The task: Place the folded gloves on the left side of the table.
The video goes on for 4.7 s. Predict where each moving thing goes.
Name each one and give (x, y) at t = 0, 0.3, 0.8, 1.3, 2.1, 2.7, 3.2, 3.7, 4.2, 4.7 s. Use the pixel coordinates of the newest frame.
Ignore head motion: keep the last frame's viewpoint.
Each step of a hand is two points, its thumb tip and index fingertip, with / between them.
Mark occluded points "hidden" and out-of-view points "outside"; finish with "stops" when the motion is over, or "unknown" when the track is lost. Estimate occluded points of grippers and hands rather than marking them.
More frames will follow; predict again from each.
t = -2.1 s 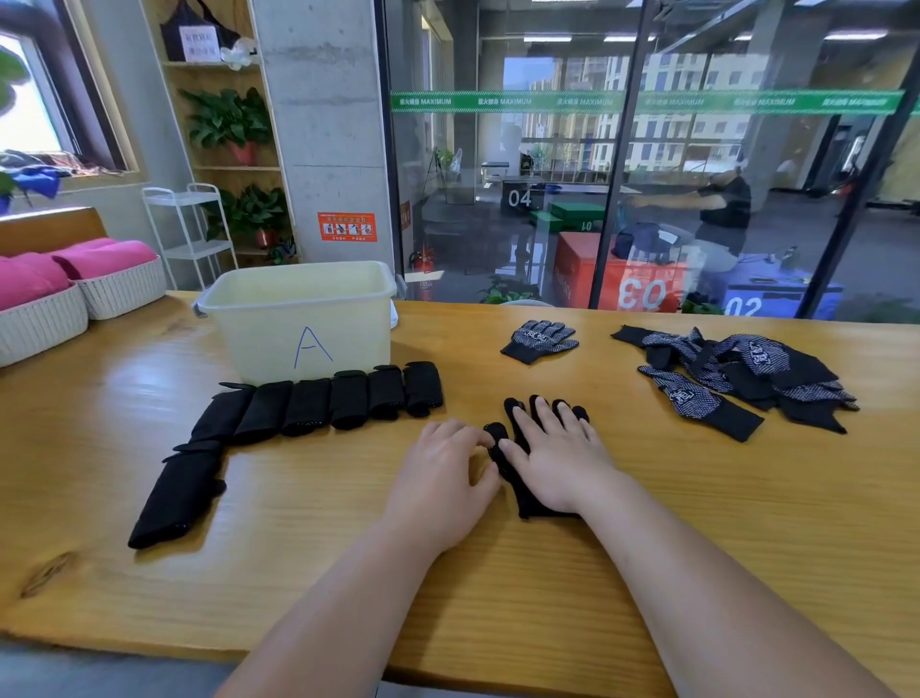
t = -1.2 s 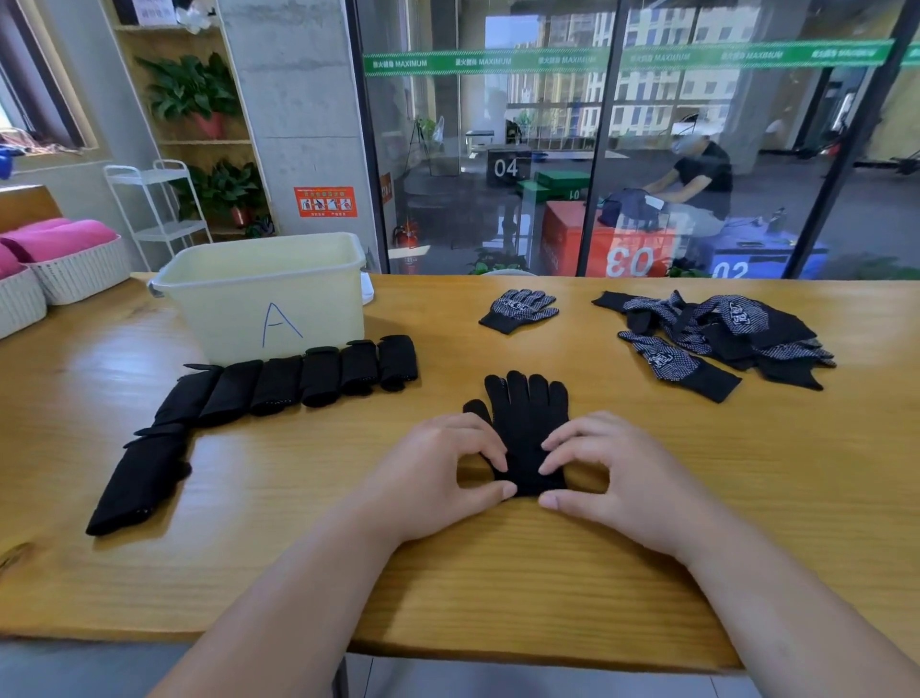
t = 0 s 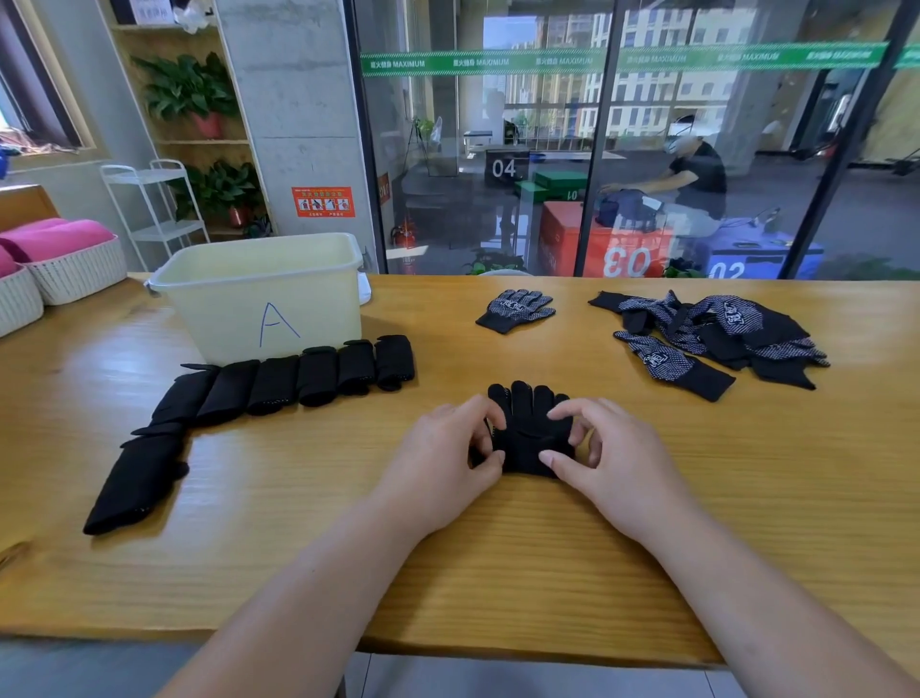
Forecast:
black glove pair: (526, 435) (524, 433) (525, 432) (524, 440) (526, 443) (513, 460) (430, 455) (335, 458) (228, 469) (207, 461)
left hand: (500, 454)/(502, 432) (502, 453)/(505, 441) (505, 442)/(505, 423) (500, 436)/(504, 423) (490, 433)/(503, 419) (484, 448)/(490, 423) (399, 457)/(400, 414) (263, 463)/(268, 428) (147, 463)/(166, 440) (150, 467)/(161, 437)
right hand: (542, 455)/(551, 419) (546, 450)/(541, 451) (554, 443)/(545, 433) (557, 445)/(541, 438) (550, 431)/(549, 429) (528, 447)/(509, 442) (437, 457)/(429, 417) (328, 464)/(334, 420) (203, 474)/(223, 430) (171, 464)/(202, 420)

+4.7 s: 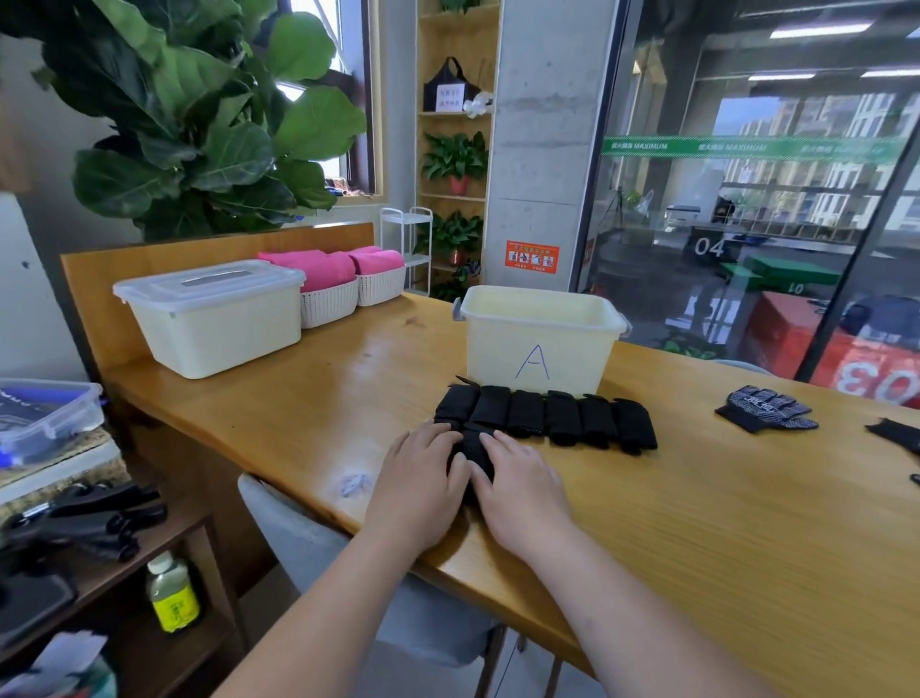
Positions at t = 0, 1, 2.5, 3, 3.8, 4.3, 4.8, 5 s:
black glove with dotted palm: outside outside (901, 507) outside outside (891, 495) outside (917, 474)
left hand: (455, 452)/(457, 431) (736, 501)/(711, 470) (869, 552)/(876, 515) (906, 558)/(897, 535) (894, 548)/(879, 523) (860, 536)/(848, 513) (848, 454)/(840, 463) (864, 377)/(836, 398)
right hand: (470, 455)/(486, 427) (773, 516)/(790, 485) (912, 551)/(873, 525) outside outside outside outside outside

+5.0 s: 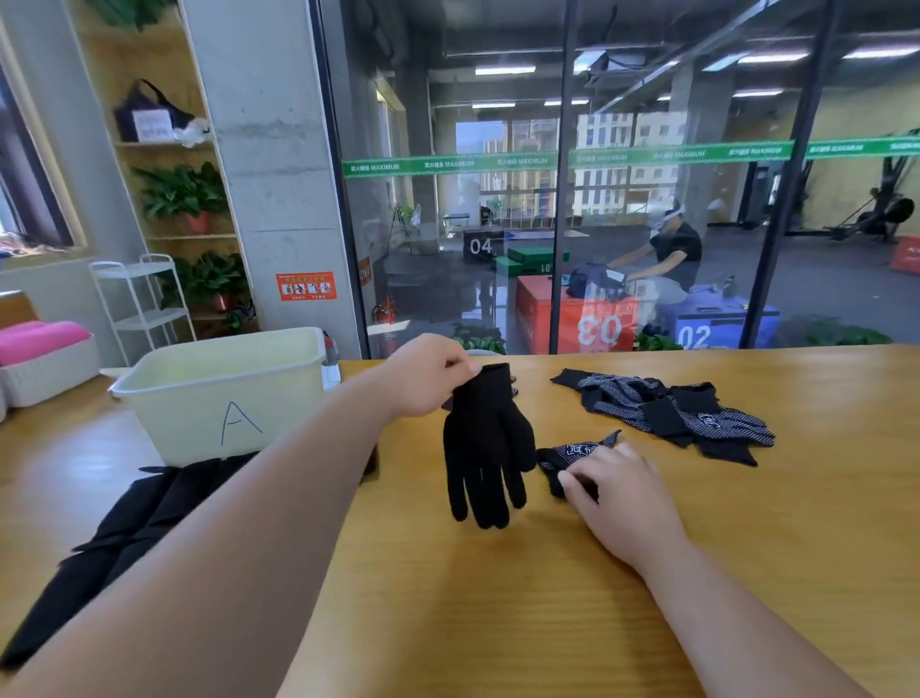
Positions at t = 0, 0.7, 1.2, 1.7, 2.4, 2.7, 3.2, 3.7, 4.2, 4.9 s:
black glove with dotted palm: (486, 443) (440, 495) (399, 527) stops
black glove with dotted palm: (572, 462) (551, 480) (538, 480) (520, 487) (509, 503) (519, 512) (519, 512) (519, 512) (519, 512) (514, 529)
left hand: (475, 360)/(468, 382) (468, 511)/(453, 519) (469, 509)/(458, 467) (464, 504)/(447, 461) (465, 510)/(450, 471) (466, 515)/(469, 476) (477, 488)/(460, 452) (479, 504)/(453, 462) (476, 537)/(472, 487) (445, 532)/(436, 520)
right hand: (566, 471)/(566, 485) (549, 502)/(543, 499) (539, 501)/(531, 492) (551, 426)/(537, 417) (527, 539)/(535, 538) (510, 527)/(509, 486) (498, 481)/(515, 448) (503, 498)/(519, 459) (500, 534)/(508, 487) (531, 523)/(518, 517)

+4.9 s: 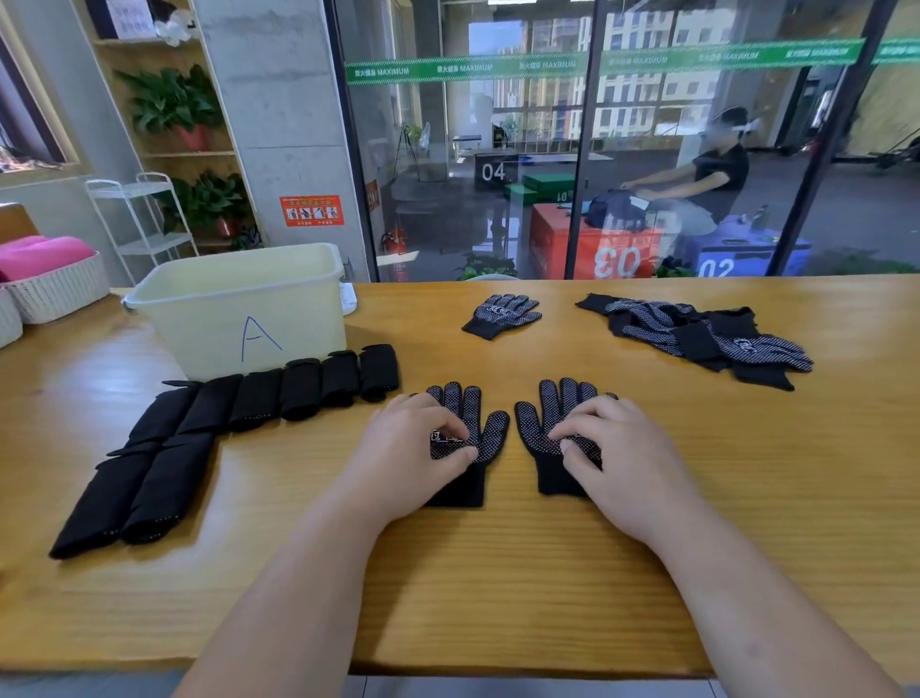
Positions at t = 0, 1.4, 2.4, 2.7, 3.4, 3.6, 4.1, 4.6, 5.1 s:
black glove with dotted palm: (460, 446) (597, 464) (544, 459) (529, 454) (522, 457) (520, 472) (522, 484) (525, 487) hidden
black glove with dotted palm: (563, 436) (600, 420) (632, 392) (612, 359) (537, 384) (533, 409) (533, 420) (533, 427) (535, 434)
left hand: (476, 445)/(467, 434) (578, 465)/(564, 386) (529, 479)/(510, 422) (516, 466)/(501, 426) (512, 470)/(508, 432) (512, 479)/(507, 438) (527, 476)/(505, 429) (525, 482)/(488, 398) (530, 478)/(493, 399)
right hand: (564, 439)/(550, 433) (643, 394)/(648, 381) (694, 372)/(710, 350) (637, 313)/(637, 275) (545, 407)/(530, 391) (553, 434)/(539, 422) (546, 453)/(532, 436) (550, 461)/(543, 448) (549, 461)/(540, 467)

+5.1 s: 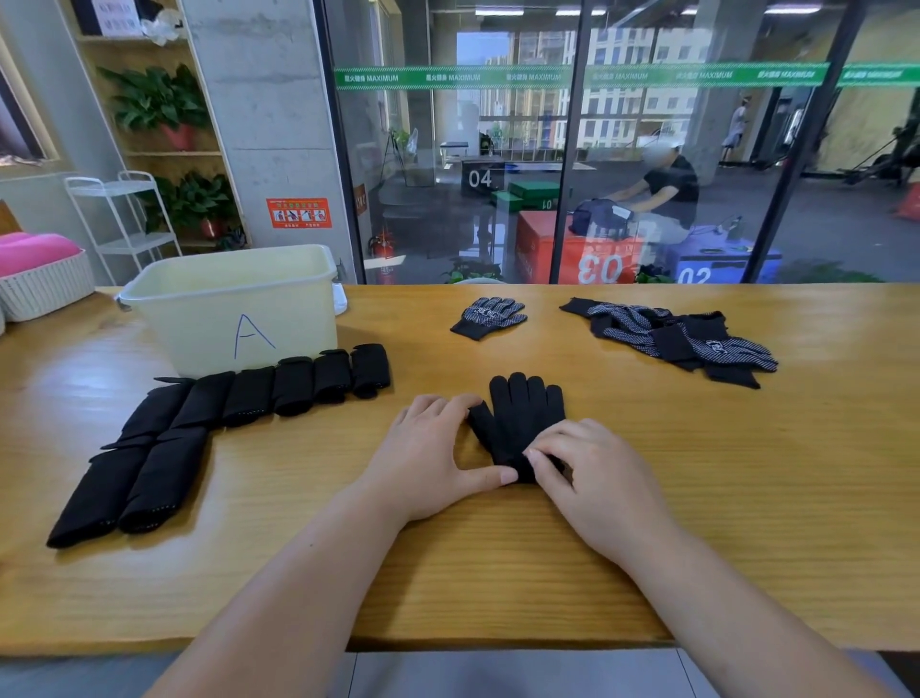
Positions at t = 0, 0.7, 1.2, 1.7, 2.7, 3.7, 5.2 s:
left hand: (516, 467)/(481, 395) (511, 464)/(471, 406) (513, 468)/(472, 405) (488, 422)/(455, 384) (498, 457)/(476, 412) (499, 469)/(492, 454) (480, 431)/(485, 428)
right hand: (534, 451)/(525, 458) (521, 438)/(526, 409) (482, 397)/(505, 368) (470, 409)/(486, 370) (523, 451)/(519, 408) (533, 460)/(530, 452) (543, 435)/(529, 435)

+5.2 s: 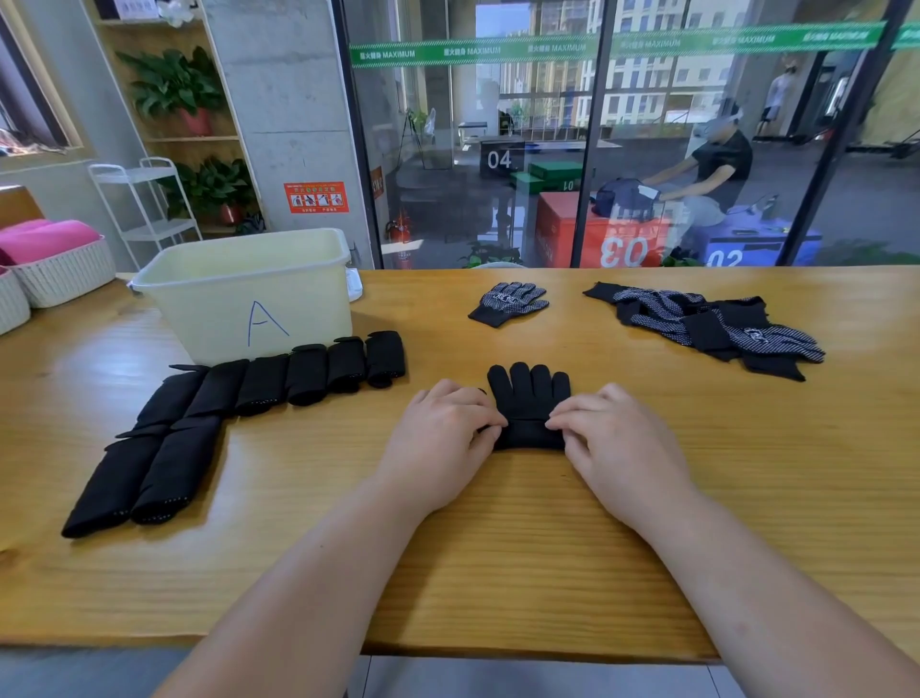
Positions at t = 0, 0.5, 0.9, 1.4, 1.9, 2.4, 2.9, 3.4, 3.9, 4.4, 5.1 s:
black glove with dotted palm: (528, 429) (528, 423) (527, 426) (528, 425) (528, 424) (525, 422) (527, 418) (527, 414) (526, 423) (508, 435) (409, 445)
black glove with dotted palm: (528, 410) (528, 404) (527, 417) (528, 415) (528, 417) (525, 422) (527, 418) (527, 414) (526, 423) (508, 435) (408, 446)
left hand: (499, 424)/(505, 421) (505, 424)/(505, 409) (504, 422)/(500, 394) (493, 421)/(503, 407) (499, 429)/(501, 397) (491, 399)/(488, 384) (515, 435)/(517, 410) (521, 453)/(517, 391) (501, 425)/(506, 406) (500, 425)/(493, 397) (367, 449)/(355, 404)
right hand: (567, 429)/(551, 429) (543, 445)/(543, 414) (561, 421)/(558, 404) (564, 412)/(549, 413) (565, 442)/(548, 406) (565, 411)/(566, 389) (585, 421)/(566, 412) (531, 453)/(542, 392) (563, 426)/(539, 410) (529, 435)/(511, 399) (418, 449)/(413, 405)

